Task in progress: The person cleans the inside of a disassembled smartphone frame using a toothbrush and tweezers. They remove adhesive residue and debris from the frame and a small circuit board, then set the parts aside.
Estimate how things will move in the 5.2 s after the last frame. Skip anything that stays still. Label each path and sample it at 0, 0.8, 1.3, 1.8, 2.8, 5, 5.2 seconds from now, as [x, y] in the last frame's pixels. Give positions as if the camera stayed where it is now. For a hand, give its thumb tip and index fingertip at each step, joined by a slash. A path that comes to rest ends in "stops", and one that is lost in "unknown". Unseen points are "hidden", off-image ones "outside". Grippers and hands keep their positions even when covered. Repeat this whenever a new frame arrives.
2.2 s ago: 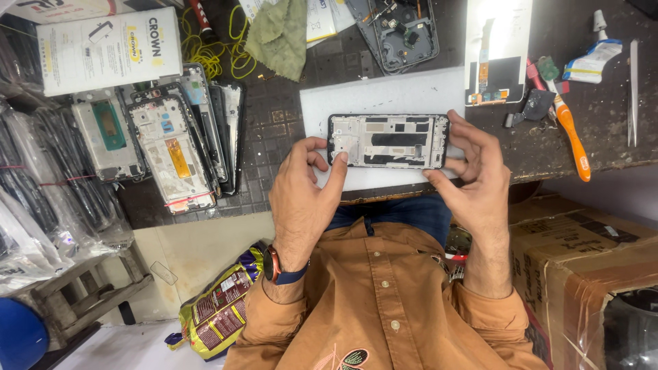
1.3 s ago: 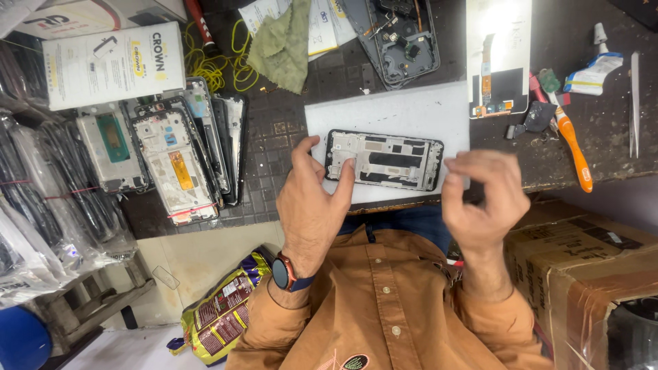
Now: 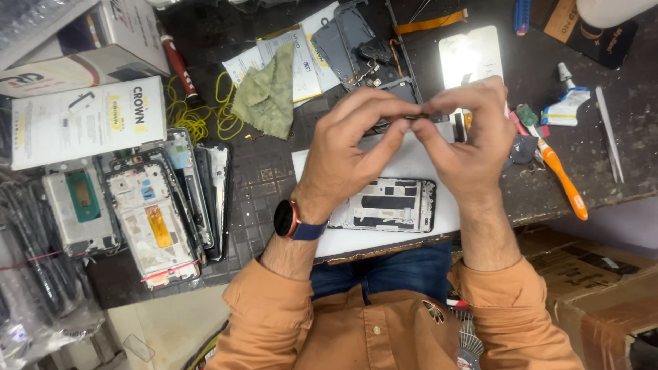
small green circuit board: [413, 115] [411, 150] [415, 158] [420, 178] [416, 187] [430, 206] [431, 180]
left hand: [404, 126]/[410, 108] [403, 148]/[406, 141] [401, 151]/[412, 144] [411, 169]/[428, 164] [414, 199]/[429, 187] [420, 207]/[435, 186] [425, 185]/[434, 165]
right hand: [409, 116]/[434, 105] [408, 171]/[436, 126] [396, 184]/[431, 139] [394, 184]/[428, 147] [400, 193]/[412, 158] unknown

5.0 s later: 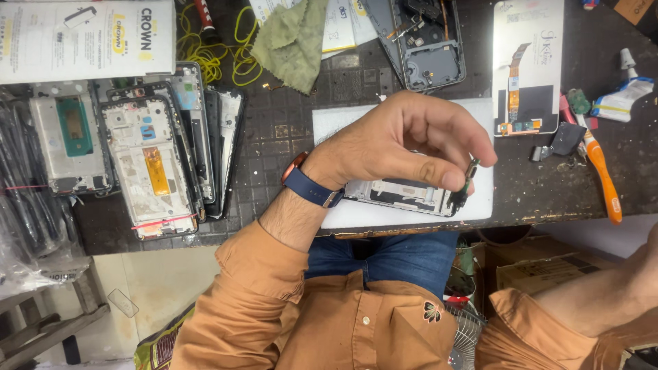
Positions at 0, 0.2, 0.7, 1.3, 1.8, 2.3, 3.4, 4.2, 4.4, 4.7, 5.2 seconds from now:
small green circuit board: [465, 185] [470, 156] [475, 136] [479, 149] [470, 151] [473, 162] [473, 160] [454, 141] [459, 133] [471, 121] [471, 117]
long metal tweezers: hidden hidden [622, 183] [553, 191] [484, 184] [482, 195] [535, 165] [474, 128] [511, 135] [586, 151] [578, 167]
left hand: [454, 184]/[473, 163] [461, 160]/[475, 139] [467, 139]/[478, 114] [471, 153]/[463, 136] [463, 162]/[464, 141] [461, 167]/[470, 145] [462, 164]/[463, 151] [445, 141]/[454, 131] [454, 131]/[468, 119] [468, 117]/[485, 94] [465, 116]/[481, 96]

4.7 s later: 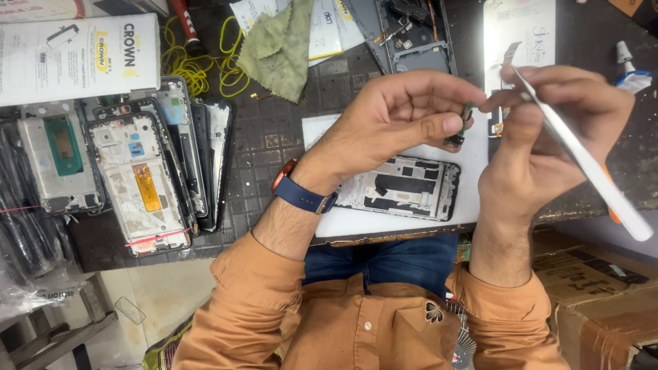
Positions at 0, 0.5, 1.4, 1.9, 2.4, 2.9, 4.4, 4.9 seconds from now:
small green circuit board: [461, 125] [461, 120] [453, 132] [460, 150] [460, 151] [460, 148] [449, 139] [451, 143]
long metal tweezers: [581, 154] [573, 170] [570, 173] [504, 234] [577, 188] [562, 201] [547, 124] [552, 127]
left hand: [457, 121]/[474, 97] [455, 120]/[471, 99] [452, 131]/[468, 109] [455, 144]/[473, 122] [452, 149]/[467, 144] [453, 146]/[468, 136] [447, 136]/[462, 122] [448, 135]/[465, 127]
right hand: [521, 113]/[548, 99] [511, 142]/[521, 122] [480, 133]/[490, 124] [464, 152]/[483, 155] [516, 155]/[549, 141] [509, 178]/[526, 156] [485, 134]/[473, 129] [524, 140]/[487, 136]

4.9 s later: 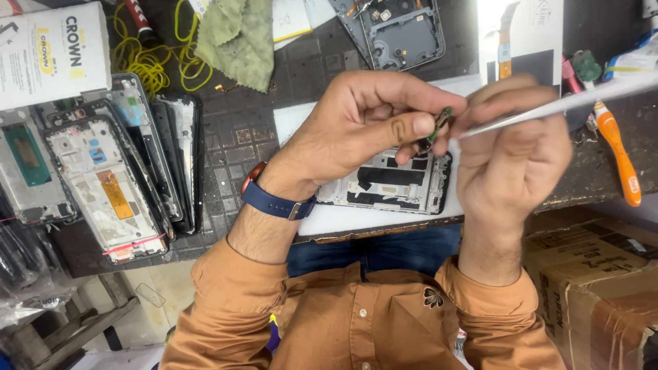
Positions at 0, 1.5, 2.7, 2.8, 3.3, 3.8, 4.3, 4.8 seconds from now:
small green circuit board: [435, 131] [425, 135] [436, 184] [434, 184] [437, 175] [435, 165] [423, 170] [429, 160]
long metal tweezers: [560, 106] [548, 127] [549, 172] [546, 171] [548, 173] [552, 194] [565, 143] [561, 215]
left hand: [430, 122]/[452, 109] [426, 130]/[442, 109] [428, 174]/[441, 157] [427, 174]/[440, 156] [431, 169]/[444, 152] [429, 158]/[449, 137] [425, 164]/[445, 145] [423, 158]/[431, 150]
right hand: [523, 125]/[481, 118] [466, 130]/[457, 120] [529, 192]/[517, 158] [525, 194]/[515, 157] [517, 194]/[515, 155] [497, 177]/[495, 155] [486, 163]/[468, 150] [495, 203]/[493, 171]

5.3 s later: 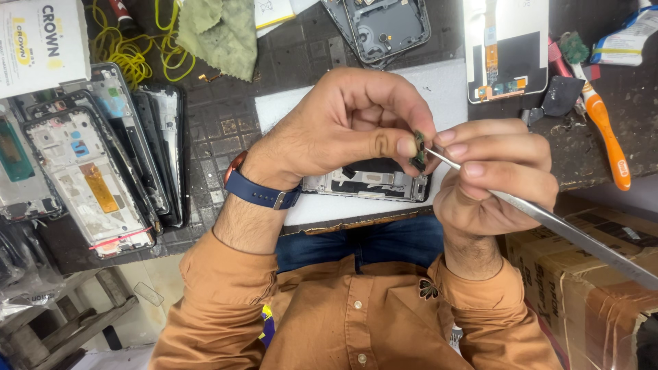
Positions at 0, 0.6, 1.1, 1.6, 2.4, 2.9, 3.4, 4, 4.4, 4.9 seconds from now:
small green circuit board: [419, 151] [420, 150] [420, 150] [423, 149] [425, 178] [422, 159] [416, 162] [417, 158] [418, 169] [412, 159]
long metal tweezers: [545, 218] [542, 202] [540, 190] [542, 183] [456, 283] [582, 218] [562, 220] [552, 229] [522, 303] [436, 255]
left hand: [408, 147]/[418, 138] [409, 146]/[418, 138] [411, 146]/[420, 137] [414, 143]/[421, 134] [417, 170]/[421, 163] [413, 152]/[427, 143] [403, 152]/[423, 136] [406, 150]/[425, 133] [403, 160]/[421, 145] [396, 150]/[414, 131]
right hand: [462, 192]/[478, 168] [465, 187]/[484, 157] [471, 176]/[485, 151] [467, 167]/[479, 145] [412, 173]/[437, 196] [539, 205]/[541, 149] [496, 193]/[554, 178] [464, 173]/[504, 171] [432, 190]/[474, 194] [403, 176]/[437, 206]

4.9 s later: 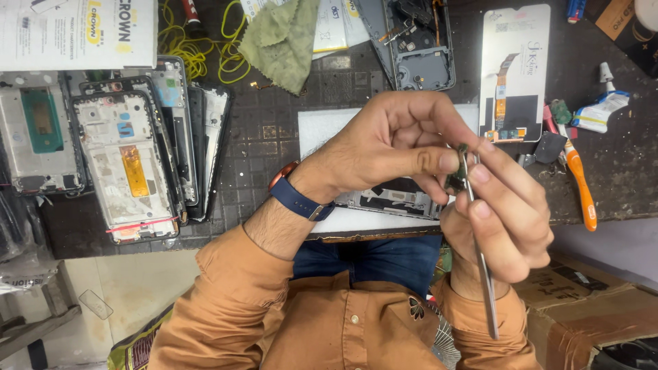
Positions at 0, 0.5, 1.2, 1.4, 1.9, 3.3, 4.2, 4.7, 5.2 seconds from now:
small green circuit board: [459, 171] [459, 167] [436, 88] [433, 81] [446, 108] [447, 115] [441, 118] [441, 99] [442, 99]
long metal tweezers: [481, 247] [571, 221] [587, 88] [591, 84] [594, 114] [578, 123] [530, 195] [552, 110] [583, 95]
left hand: [449, 161]/[461, 149] [448, 157]/[464, 146] [420, 80]/[435, 61] [422, 77]/[436, 57] [432, 100]/[445, 86] [434, 106]/[446, 92] [432, 114]/[444, 105] [430, 95]/[445, 82] [433, 90]/[447, 75]
right hand: [455, 182]/[487, 206] [516, 182]/[562, 167] [541, 75]/[555, 35] [541, 93]/[550, 63] [517, 117]/[537, 84] [511, 113]/[530, 90] [447, 137]/[480, 132] [510, 113]/[509, 85] [519, 105]/[529, 76]

